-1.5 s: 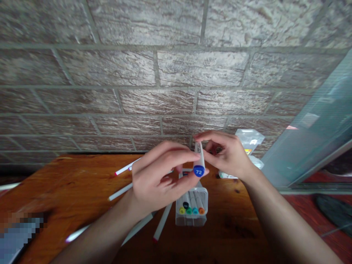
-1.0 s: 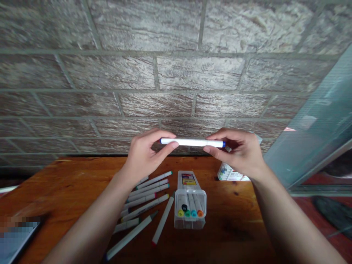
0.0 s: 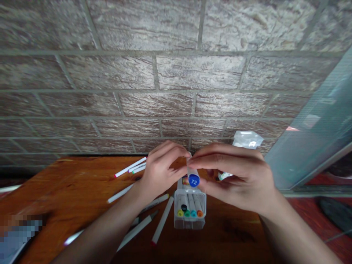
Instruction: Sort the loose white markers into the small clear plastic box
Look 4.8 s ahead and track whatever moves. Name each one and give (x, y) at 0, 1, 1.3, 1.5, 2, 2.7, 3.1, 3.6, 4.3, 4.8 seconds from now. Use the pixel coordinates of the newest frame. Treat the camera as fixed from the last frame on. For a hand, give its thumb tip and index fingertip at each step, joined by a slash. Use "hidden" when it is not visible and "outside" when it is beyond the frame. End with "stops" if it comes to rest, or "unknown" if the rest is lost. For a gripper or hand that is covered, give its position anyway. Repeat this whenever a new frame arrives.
white marker with blue ends, number 72: (193, 172) (196, 169) (197, 163) (199, 163) (198, 165) (196, 168) (193, 174) (197, 183) (198, 185) (200, 188)
left hand: (193, 160)/(188, 161) (197, 164)/(189, 161) (198, 165)/(189, 163) (198, 165)/(189, 162) (196, 162)/(189, 163) (192, 161)/(190, 160) (191, 161)/(191, 160) (195, 167)/(196, 168) (195, 169)/(198, 170) (195, 171)/(197, 171)
right hand: (192, 175)/(188, 169) (195, 174)/(192, 169) (198, 171)/(198, 165) (201, 170)/(201, 164) (199, 175)/(198, 169) (195, 178)/(195, 170) (196, 186)/(190, 181) (199, 198)/(194, 193) (201, 200)/(198, 197) (200, 203)/(199, 199)

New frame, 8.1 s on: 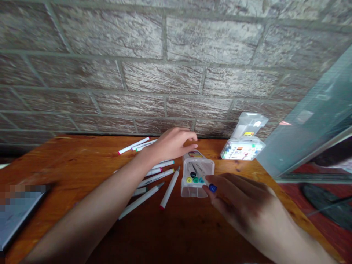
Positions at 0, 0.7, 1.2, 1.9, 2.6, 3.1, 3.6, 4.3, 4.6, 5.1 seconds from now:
white marker with blue ends, number 72: (205, 179) (198, 174) (198, 173) (197, 171) stops
left hand: (196, 145)/(196, 144) (195, 145)/(195, 144) (195, 144)/(195, 143) (194, 144)/(195, 143) (194, 146)/(193, 144) (194, 146)/(194, 145) (194, 146)/(194, 145) (188, 138)/(188, 137) (174, 140)/(174, 141) (160, 151)/(159, 157)
right hand: (214, 186)/(207, 186) (205, 181)/(201, 183) (207, 180)/(200, 181) (206, 180)/(199, 179) (202, 181)/(198, 174) (203, 177)/(198, 176) (210, 176)/(205, 174) (219, 149)/(216, 159) (216, 148)/(214, 156) (216, 149)/(212, 153)

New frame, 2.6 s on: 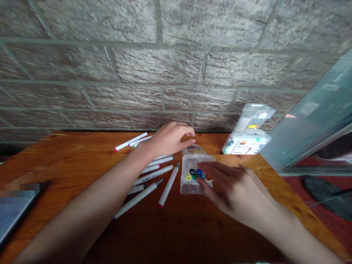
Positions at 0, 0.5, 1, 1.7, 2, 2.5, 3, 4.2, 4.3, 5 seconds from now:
left hand: (194, 141)/(193, 139) (194, 141)/(194, 140) (193, 141)/(193, 140) (187, 132)/(188, 131) (172, 135)/(172, 136) (158, 147)/(158, 153) (151, 145)/(155, 148) (133, 141)/(139, 142) (133, 141)/(139, 142) (133, 143)/(138, 146)
right hand: (203, 178)/(199, 171) (203, 174)/(198, 173) (211, 174)/(205, 172) (221, 143)/(217, 154) (217, 143)/(215, 151) (218, 144)/(214, 148) (215, 144)/(213, 149) (214, 145)/(211, 151) stops

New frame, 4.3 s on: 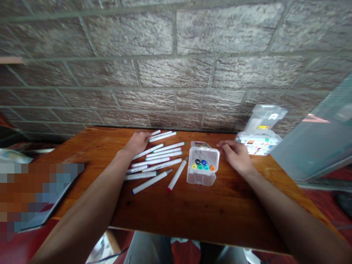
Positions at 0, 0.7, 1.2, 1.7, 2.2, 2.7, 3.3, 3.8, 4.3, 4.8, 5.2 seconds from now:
white marker with pink-red ends: (152, 134) (152, 134) (152, 134) (152, 134) (152, 134) (154, 139) (152, 122) (147, 134) (150, 139) (150, 134) (156, 120)
left hand: (148, 137)/(153, 138) (148, 139)/(152, 141) (151, 142)/(153, 144) (151, 138)/(153, 140) (152, 140)/(152, 144) (151, 141)/(151, 147) (148, 126)/(150, 119) (148, 138)/(145, 139) (147, 143)/(148, 144) (150, 137)/(147, 141) (154, 121)/(157, 123)

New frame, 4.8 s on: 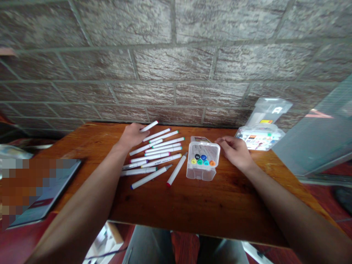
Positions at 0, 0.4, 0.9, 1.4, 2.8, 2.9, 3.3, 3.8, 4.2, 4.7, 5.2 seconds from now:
white marker with pink-red ends: (147, 128) (152, 111) (213, 129) (199, 85) (197, 108) (199, 105) (194, 105) (197, 117) (197, 128) (176, 132) (180, 135)
white marker with purple ends: (157, 135) (157, 135) (157, 135) (157, 135) (157, 135) (157, 135) (157, 135) (157, 135) (159, 130) (169, 117) (188, 113)
left hand: (149, 133)/(147, 137) (153, 115)/(156, 117) (194, 132)/(203, 127) (195, 86)/(198, 86) (187, 114)/(188, 113) (188, 109)/(189, 109) (188, 109)/(190, 104) (164, 130)/(164, 133) (159, 133)/(159, 135) (173, 118)/(175, 122) (187, 118)/(190, 121)
right hand: (218, 140)/(217, 147) (218, 139)/(217, 146) (250, 126)/(232, 124) (226, 71)/(227, 82) (212, 114)/(210, 110) (214, 109)/(212, 107) (211, 105)/(211, 106) (209, 115)/(208, 114) (204, 127)/(207, 127) (187, 130)/(189, 130) (199, 98)/(195, 110)

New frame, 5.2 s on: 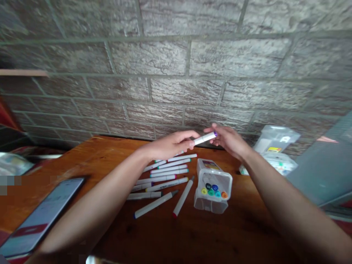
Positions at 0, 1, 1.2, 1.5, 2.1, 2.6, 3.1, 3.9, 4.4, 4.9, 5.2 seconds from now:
white marker with purple ends: (200, 140) (260, 179) (268, 189) (248, 187) (251, 187) (235, 185) (234, 186) (231, 186) (234, 188) (231, 187) (230, 188)
left hand: (198, 144)/(200, 146) (206, 163)/(206, 158) (199, 168)/(201, 161) (200, 172)/(199, 166) (193, 171)/(200, 169) (195, 171)/(200, 169) (202, 174)/(201, 173) (204, 176)/(201, 174) (201, 171)/(201, 173) (204, 176)/(201, 175) (203, 174)/(200, 175)
right hand: (210, 124)/(204, 134) (243, 172)/(241, 163) (248, 174)/(241, 168) (242, 181)/(242, 173) (244, 182)/(238, 174) (245, 181)/(238, 172) (237, 182)/(237, 179) (239, 180)/(237, 176) stops

